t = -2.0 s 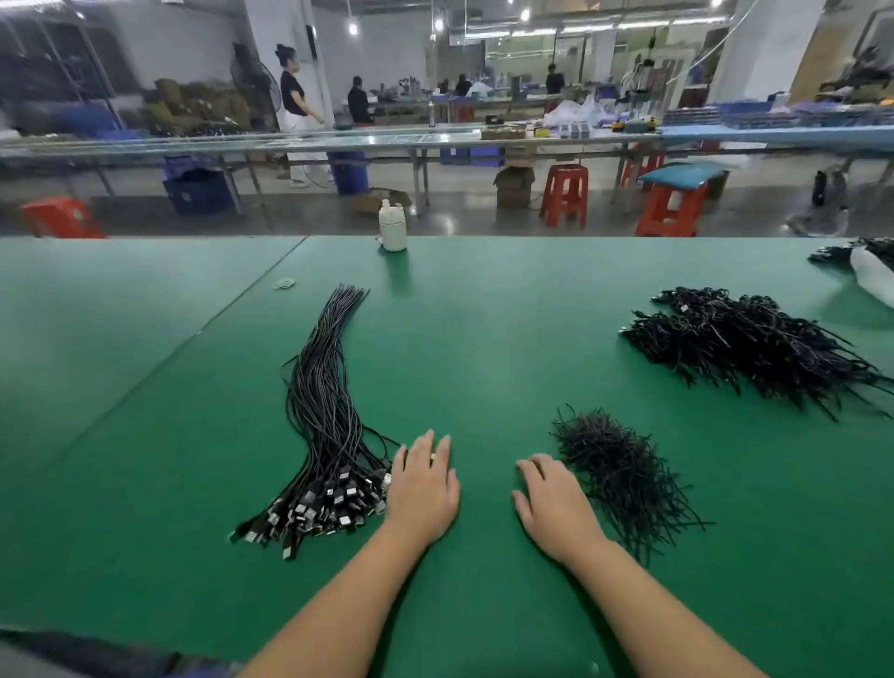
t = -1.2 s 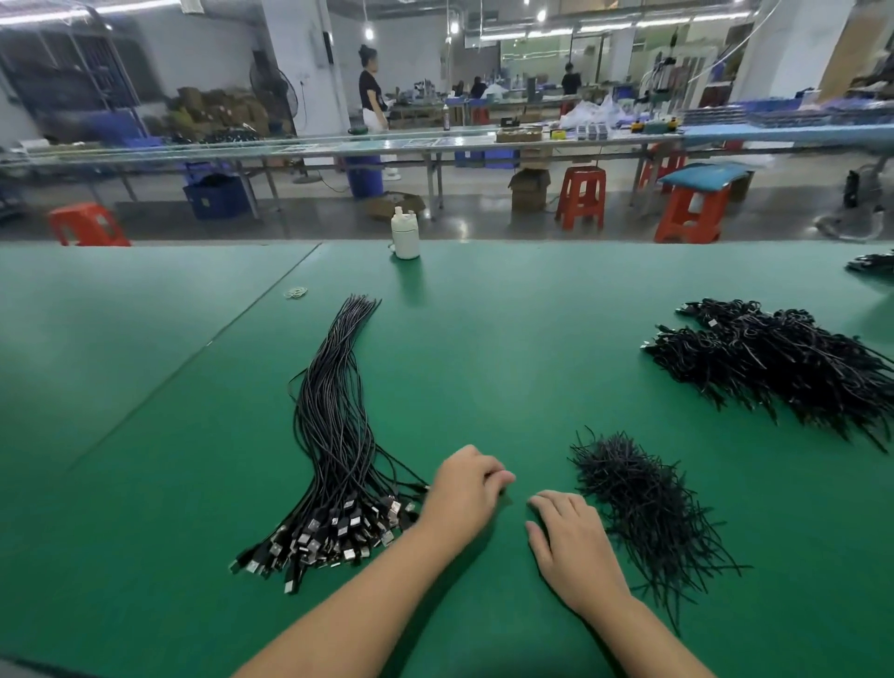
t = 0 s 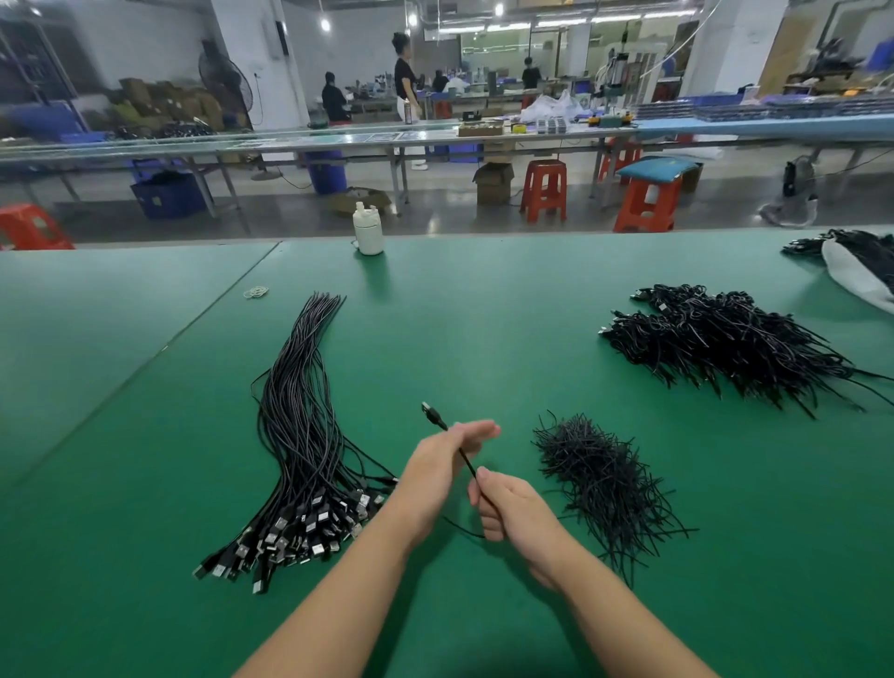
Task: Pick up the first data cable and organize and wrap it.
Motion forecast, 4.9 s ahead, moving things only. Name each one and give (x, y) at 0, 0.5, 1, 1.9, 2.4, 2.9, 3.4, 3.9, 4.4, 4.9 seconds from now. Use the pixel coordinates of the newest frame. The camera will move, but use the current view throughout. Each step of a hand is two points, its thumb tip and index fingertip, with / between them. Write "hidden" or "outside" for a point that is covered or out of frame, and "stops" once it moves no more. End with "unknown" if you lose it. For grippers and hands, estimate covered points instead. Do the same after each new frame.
black USB data cable: (475, 514) (491, 517) (461, 483) (510, 496) (495, 469) (499, 464) (490, 476) (501, 489) (506, 496) (518, 507)
left hand: (460, 425)/(495, 426) (490, 519)/(494, 565) (438, 445)/(468, 446) (496, 491)/(514, 493) (490, 419)/(511, 431) (502, 454)/(518, 474) (485, 444)/(498, 452) (510, 462)/(522, 473) (516, 467)/(530, 494) (519, 476)/(511, 506)
right hand: (477, 470)/(476, 502) (479, 490)/(496, 518) (483, 471)/(491, 505) (513, 482)/(530, 517) (520, 466)/(530, 502) (518, 454)/(521, 485) (491, 499)/(490, 470) (490, 518)/(518, 451) (503, 520)/(499, 502) (506, 519)/(503, 507)

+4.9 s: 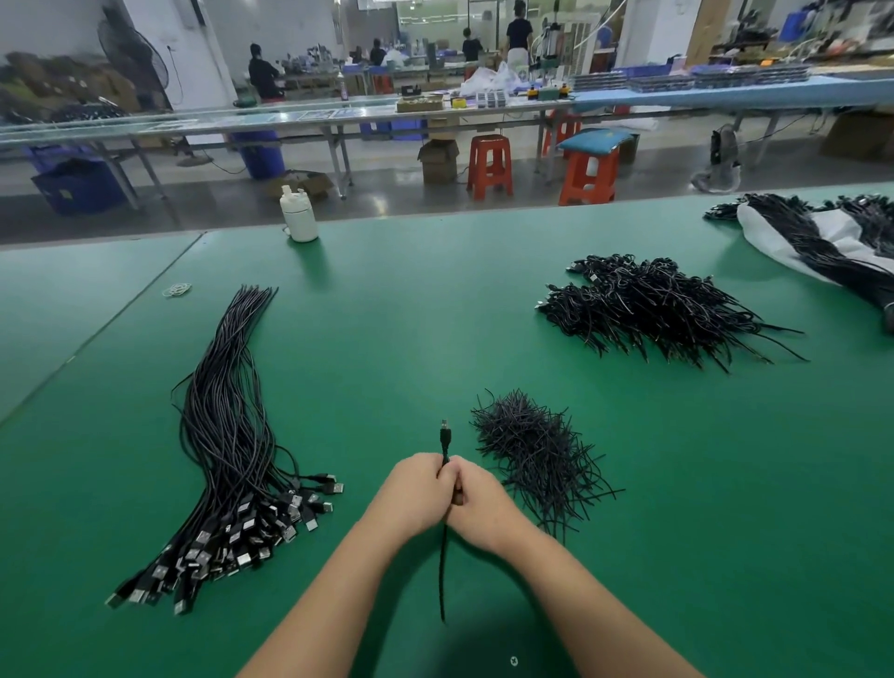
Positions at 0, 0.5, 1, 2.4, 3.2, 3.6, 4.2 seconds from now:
black USB data cable: (450, 489) (436, 473) (428, 472) hidden hidden (433, 454) (423, 463)
black twist tie: hidden hidden hidden hidden hidden (428, 390) (411, 456)
left hand: (450, 458)/(443, 489) (449, 467)/(439, 471) (436, 461)/(430, 475) (485, 459)/(486, 465) (493, 438)/(493, 440) (420, 392)/(424, 390) (417, 462)/(418, 453)
right hand: (440, 503)/(435, 491) (446, 488)/(445, 440) (428, 489)/(437, 443) unknown

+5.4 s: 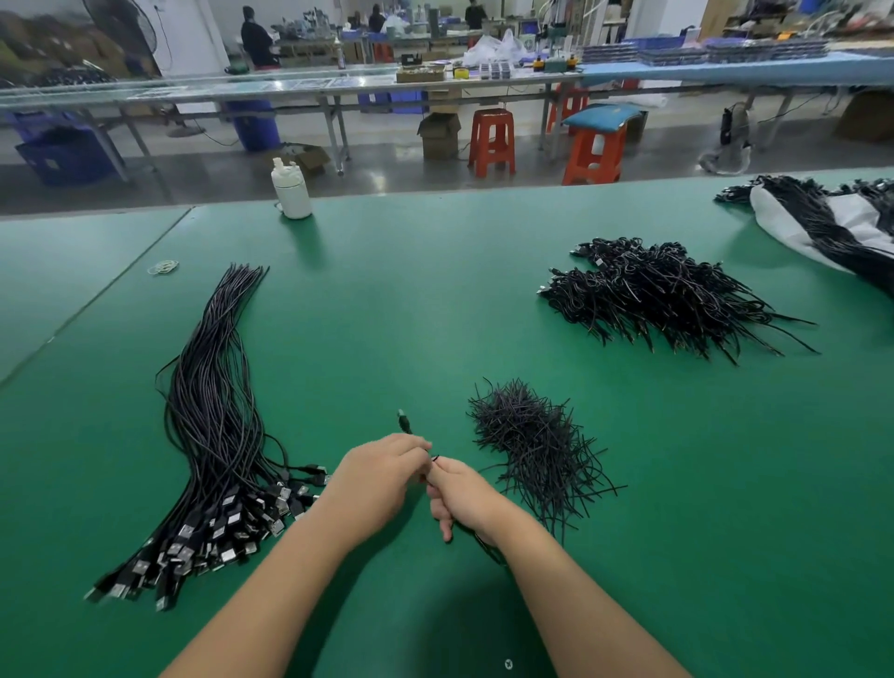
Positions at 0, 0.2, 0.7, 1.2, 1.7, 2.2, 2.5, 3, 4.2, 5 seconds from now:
black USB data cable: (427, 459) (424, 462) (415, 472) (407, 470) (397, 477) (393, 475) (405, 470) (400, 448) (424, 419) (437, 437)
black twist tie: (433, 457) (430, 458) (417, 470) (413, 462) (404, 475) (401, 464) (399, 456) (395, 443) (414, 419) (430, 434)
left hand: (405, 476)/(422, 474) (417, 454)/(425, 458) (412, 457)/(418, 462) (414, 467)/(410, 473) (396, 482)/(398, 481) (396, 478)/(400, 485) (400, 468)/(405, 475) (396, 446)/(398, 444) (416, 423)/(413, 429) (418, 436)/(424, 435)
right hand: (421, 463)/(422, 484) (422, 474)/(423, 483) (415, 472)/(417, 486) (410, 473)/(415, 492) (402, 482)/(411, 491) (409, 482)/(416, 479) (412, 476)/(425, 472) (414, 441)/(401, 430) (422, 418)/(418, 423) (439, 421)/(431, 424)

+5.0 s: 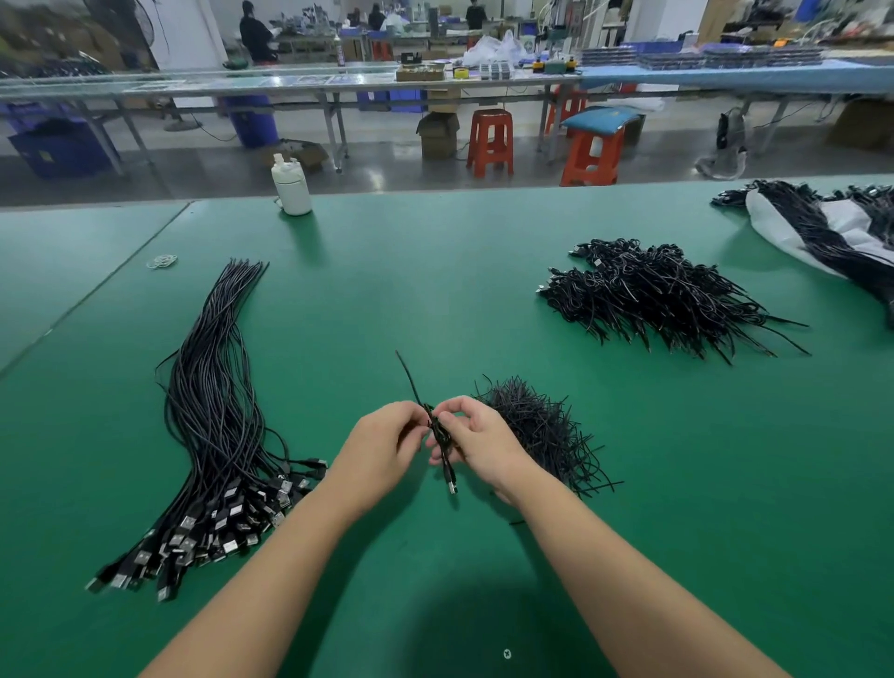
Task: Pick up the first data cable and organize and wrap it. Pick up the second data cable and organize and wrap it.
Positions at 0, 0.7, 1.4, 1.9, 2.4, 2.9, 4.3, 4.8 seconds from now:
black USB data cable: (440, 431) (446, 432) (535, 400) (667, 426) (668, 443) stops
black twist tie: (434, 426) (441, 428) hidden hidden (668, 443) stops
black USB data cable: hidden hidden hidden hidden hidden (428, 443) (425, 463) (405, 436)
left hand: (420, 430)/(426, 430) (425, 435)/(429, 434) (407, 448)/(406, 434) (381, 454)/(395, 440) (290, 456)/(305, 452) (412, 401)/(414, 394) (403, 432)/(426, 443) (379, 384)/(410, 380)
right hand: (441, 416)/(432, 419) (437, 405)/(450, 444) (522, 393)/(524, 418) (653, 415)/(689, 429) (457, 448)/(454, 455) (417, 440)/(409, 459) (424, 438)/(423, 470) (422, 456)/(425, 482)

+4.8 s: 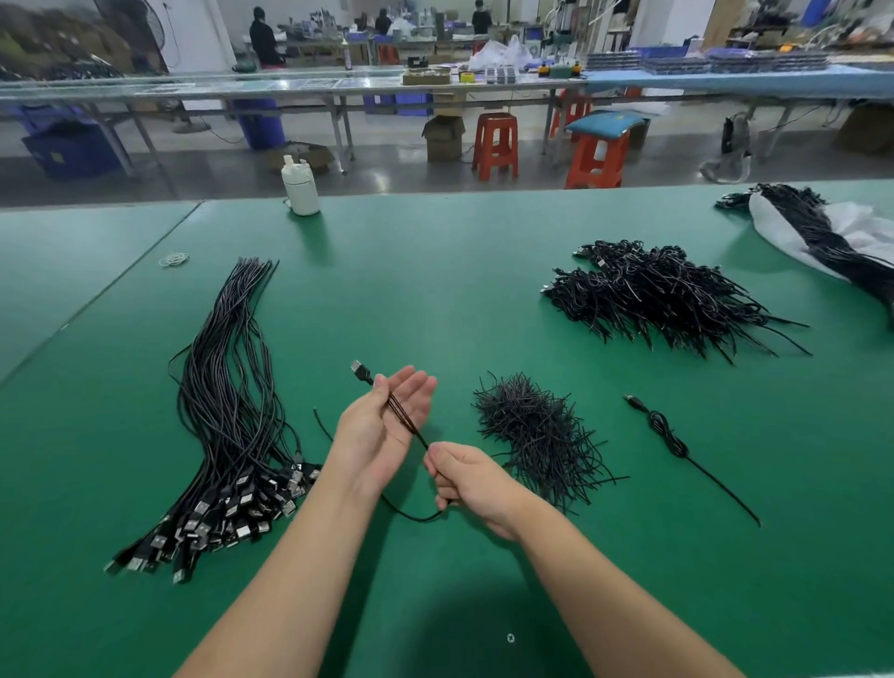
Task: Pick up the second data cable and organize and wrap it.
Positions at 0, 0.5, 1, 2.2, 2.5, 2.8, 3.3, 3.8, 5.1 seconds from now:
black USB data cable: (412, 426) (435, 445) (381, 415) (415, 440) (420, 447) (429, 453) (430, 465) (415, 470) (435, 447)
left hand: (387, 376)/(418, 373) (432, 440)/(437, 470) (375, 371)/(403, 376) (417, 401)/(433, 414) (432, 410)/(447, 428) (444, 426)/(450, 448) (448, 441)/(459, 464) (429, 442)/(444, 470) (439, 424)/(441, 453)
right hand: (429, 446)/(432, 471) (439, 421)/(442, 445) (437, 443)/(444, 473) (413, 465)/(418, 423) (405, 477)/(429, 419) (413, 480)/(428, 430) (417, 493)/(421, 470) (403, 491)/(425, 490) (438, 453)/(446, 461)

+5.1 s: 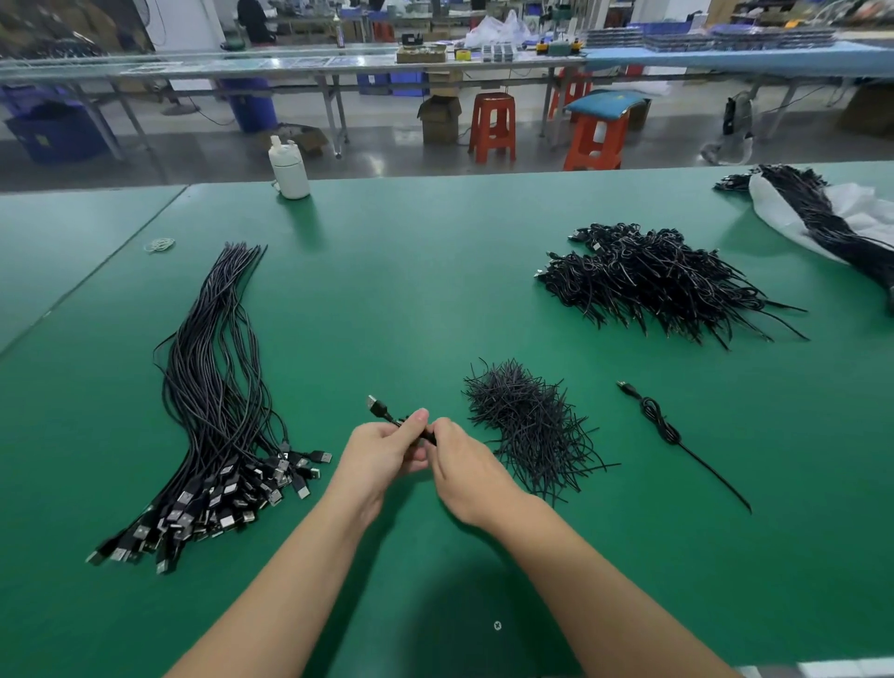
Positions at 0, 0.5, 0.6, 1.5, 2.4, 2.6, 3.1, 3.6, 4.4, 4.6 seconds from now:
black USB data cable: (423, 435) (424, 427) (428, 428) (512, 400) (451, 410) (445, 419) (459, 417) (441, 435) (437, 443) (433, 452)
black twist tie: hidden hidden hidden (487, 442) (440, 413) (433, 418) (458, 423) (447, 425) (443, 436) (439, 447)
left hand: (427, 412)/(429, 441) (435, 426)/(427, 434) (436, 423)/(432, 431) (483, 440)/(474, 436) (433, 411)/(436, 419) (431, 414)/(440, 428) (438, 431)/(448, 431) (439, 426)/(446, 431) (441, 443)/(441, 451) (430, 447)/(432, 453)
right hand: (426, 441)/(434, 449) (429, 444)/(428, 441) (424, 443)/(423, 438) (514, 400)/(513, 421) (452, 420)/(453, 442) (448, 431)/(435, 436) (458, 424)/(454, 446) (442, 444)/(448, 463) (438, 450)/(451, 455) (432, 460)/(449, 463)

